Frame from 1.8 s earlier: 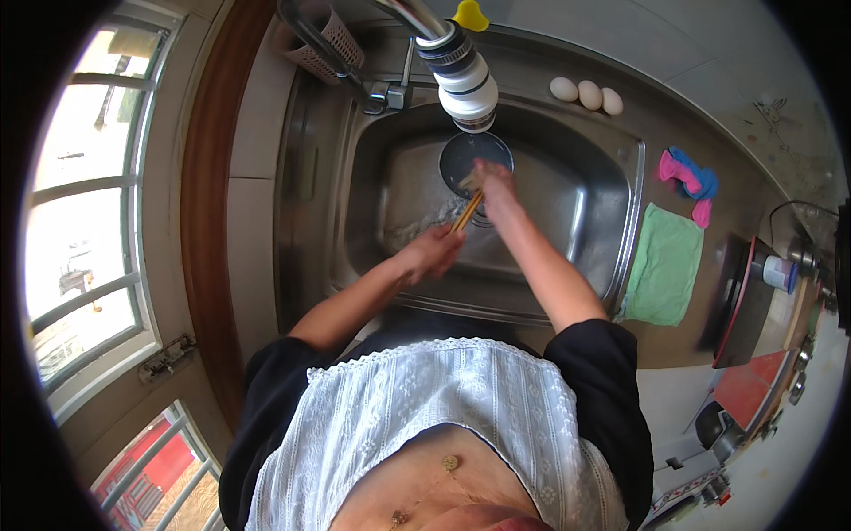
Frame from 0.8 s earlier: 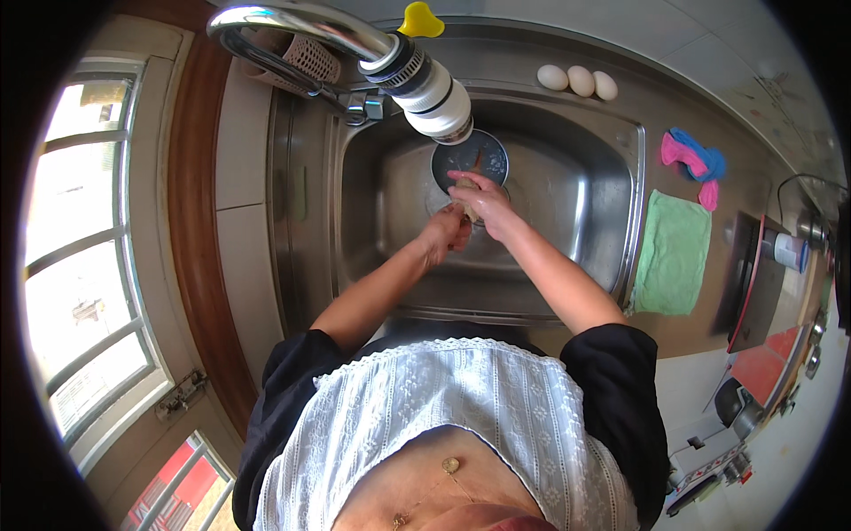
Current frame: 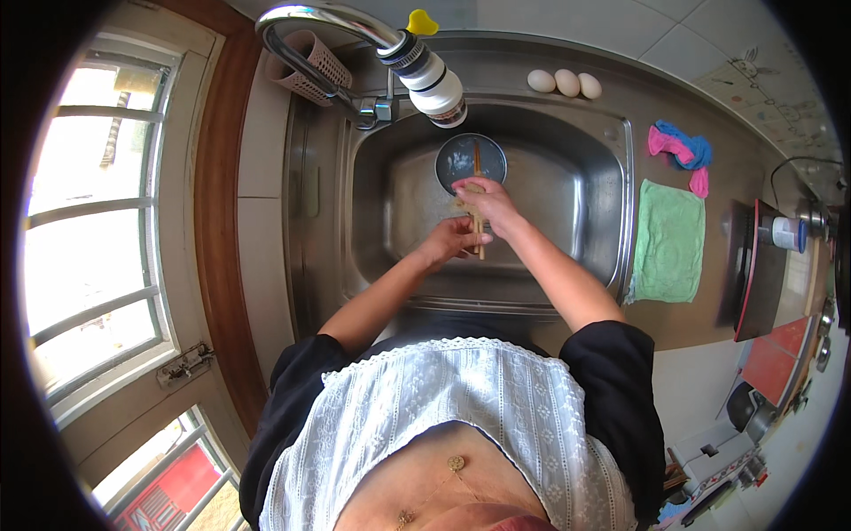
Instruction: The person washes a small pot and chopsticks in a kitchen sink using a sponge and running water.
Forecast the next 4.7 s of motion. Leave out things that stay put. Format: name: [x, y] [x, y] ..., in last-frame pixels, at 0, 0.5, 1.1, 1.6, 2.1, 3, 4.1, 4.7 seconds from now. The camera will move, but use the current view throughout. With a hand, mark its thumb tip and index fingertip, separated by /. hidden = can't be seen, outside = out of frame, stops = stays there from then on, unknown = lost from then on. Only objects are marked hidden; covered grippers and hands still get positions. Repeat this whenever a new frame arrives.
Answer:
small dark metal pot: [471, 165] [471, 165] [471, 165] [471, 165] [471, 165] [458, 175] [450, 214] [463, 231]
pair of wooden chopsticks: [477, 200] [477, 227] [476, 201] [409, 225] [415, 214] [424, 198] stops
tan fibrous sponge: [469, 198] [508, 234] [464, 212] [461, 170] hidden hidden hidden hidden
left hand: [478, 234]/[473, 228] [457, 234]/[465, 219] [475, 228]/[474, 233] [409, 240]/[416, 245] [436, 187]/[426, 176] [442, 192]/[441, 188] [431, 206]/[435, 196] [445, 226]/[442, 223]
right hand: [457, 193]/[454, 189] [509, 253]/[500, 247] [459, 192]/[457, 186] [469, 191]/[457, 179] [473, 188]/[467, 188] [473, 217]/[461, 210] [486, 230]/[487, 228] [490, 260]/[484, 262]

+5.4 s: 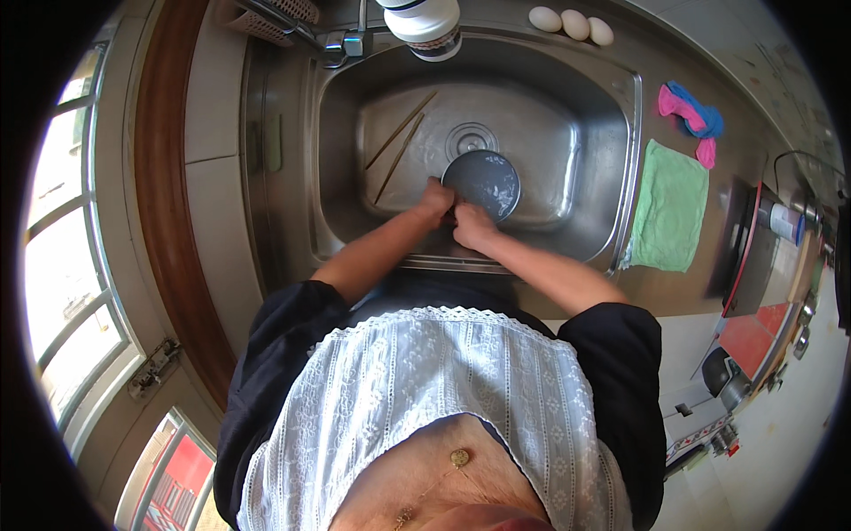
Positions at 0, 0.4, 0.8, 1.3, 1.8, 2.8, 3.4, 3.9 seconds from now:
small dark metal pot: [480, 186] [492, 181] [518, 175] stops
left hand: [454, 191]/[446, 187] [467, 164]/[464, 158] [492, 178]/[486, 171] [492, 160]/[495, 152] [495, 177]/[497, 154] [492, 174]/[497, 150] stops
right hand: [463, 228]/[452, 211] [527, 205]/[518, 197] [495, 214]/[492, 199] [541, 214]/[531, 208] [497, 208]/[493, 207] [511, 198]/[511, 200] [512, 211]/[507, 209] [523, 192]/[527, 187]

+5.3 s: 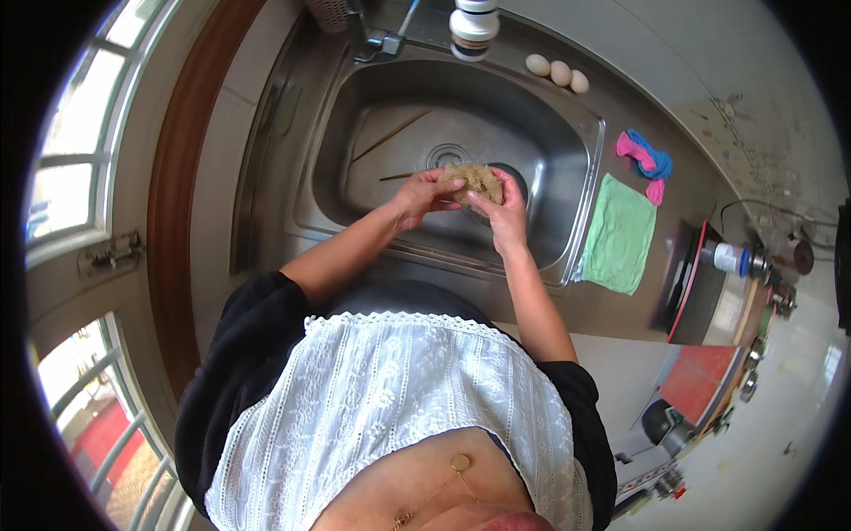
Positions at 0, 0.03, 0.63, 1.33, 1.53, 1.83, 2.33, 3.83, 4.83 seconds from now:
tan fibrous sponge: [473, 182] [469, 183] [467, 193] [495, 209] [499, 215] [502, 218] [499, 213] [500, 204] [505, 204]
left hand: [461, 181]/[466, 180] [458, 181]/[463, 179] [445, 192]/[450, 179] [465, 212]/[468, 193] [472, 221]/[474, 204] [464, 213]/[474, 203] [476, 220]/[472, 209] [476, 176]/[483, 182] [480, 186]/[487, 191]
right hand: [474, 192]/[488, 172] [474, 193]/[486, 173] [503, 184]/[485, 172] [519, 222]/[512, 195] [523, 223]/[516, 198] [534, 225]/[523, 199] [530, 221]/[519, 194] [528, 207]/[520, 190] [529, 196]/[519, 187]

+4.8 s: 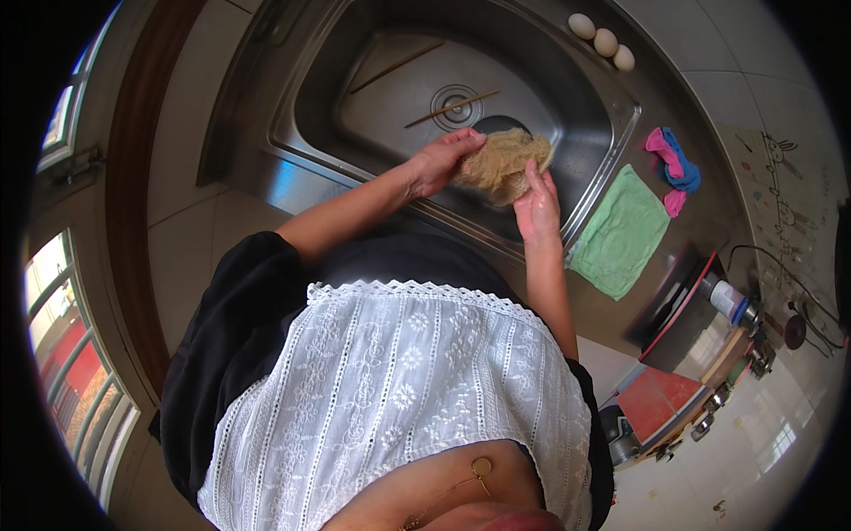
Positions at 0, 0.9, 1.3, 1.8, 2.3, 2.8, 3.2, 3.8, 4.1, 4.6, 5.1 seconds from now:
small dark metal pot: [500, 134] [500, 134] [500, 134] [500, 134] [499, 150] [495, 156] [498, 154] stops
tan fibrous sponge: [505, 163] [538, 156] [488, 145] [513, 148] [489, 163] [527, 167] [520, 183] [519, 178] [531, 167] [497, 190] [505, 189]
left hand: [482, 137]/[489, 144] [490, 161]/[490, 153] [484, 142]/[498, 146] [512, 207]/[524, 176] [482, 130]/[491, 114] [496, 128]/[509, 124] [494, 129]/[508, 122] [484, 123]/[501, 117] [499, 120]/[513, 118] [480, 128]/[489, 119] [495, 122]/[506, 118]
right hand: [535, 163]/[526, 149] [536, 169]/[541, 151] [487, 195]/[484, 172] [530, 159]/[517, 148] [467, 189]/[482, 146] [514, 182]/[505, 168] [503, 200]/[505, 182] [501, 187]/[503, 189] [509, 184]/[509, 176] [480, 193]/[472, 184] [484, 199]/[483, 193]

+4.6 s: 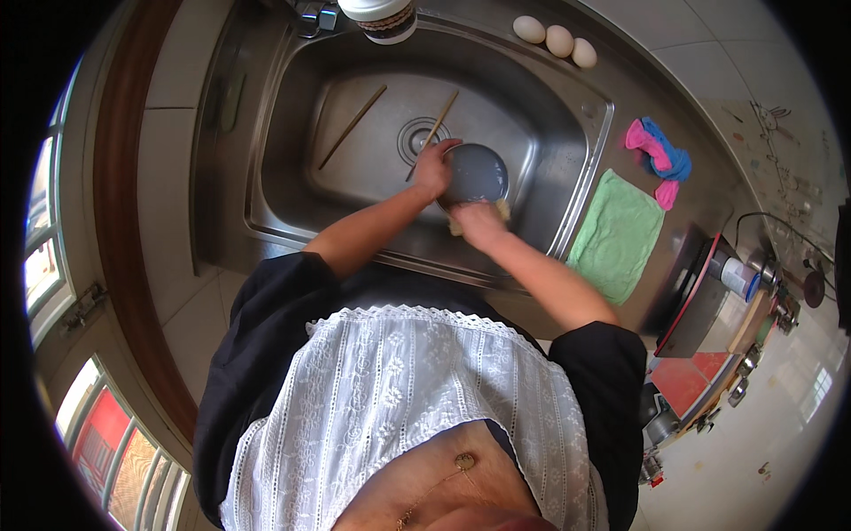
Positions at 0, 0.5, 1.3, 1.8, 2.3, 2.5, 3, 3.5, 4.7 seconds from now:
tan fibrous sponge: [481, 215] [489, 212] [486, 171] [467, 195] [483, 171] [476, 184] [482, 171] hidden [530, 183]
left hand: [451, 157]/[459, 144] [465, 149]/[475, 140] [452, 156]/[465, 145] [446, 159]/[460, 145] [450, 157]/[458, 145] [452, 158]/[459, 146] [448, 153]/[458, 142] [448, 155]/[463, 142] [467, 177]/[464, 162]
right hand: [465, 223]/[456, 214] [470, 227]/[469, 220] [474, 191]/[477, 189] [458, 210]/[459, 209] [480, 188]/[477, 183] [463, 201]/[457, 194] [470, 185]/[471, 183] [457, 182]/[455, 180] [540, 182]/[540, 165]

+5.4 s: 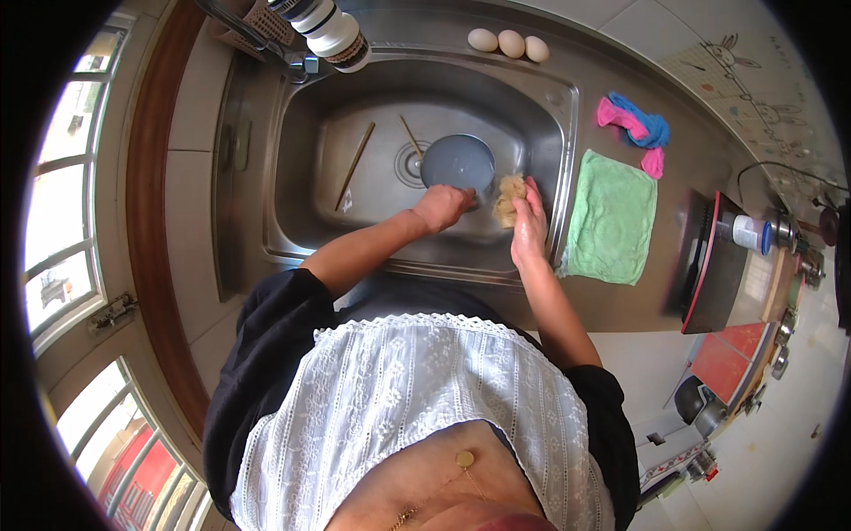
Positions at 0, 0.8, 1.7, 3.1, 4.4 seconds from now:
small dark metal pot: [457, 169] [468, 177] [441, 145] [407, 162] [426, 143]
tan fibrous sponge: [509, 199] [491, 142] [470, 165] [421, 162] [450, 145]
left hand: [470, 202]/[467, 199] [440, 143]/[455, 154] [410, 138]/[425, 134] [394, 145]/[422, 149] [406, 145]/[422, 141]
right hand: [518, 198]/[517, 182] [504, 139]/[489, 141] [477, 159]/[485, 141] [429, 190]/[418, 169] [445, 157]/[456, 132]

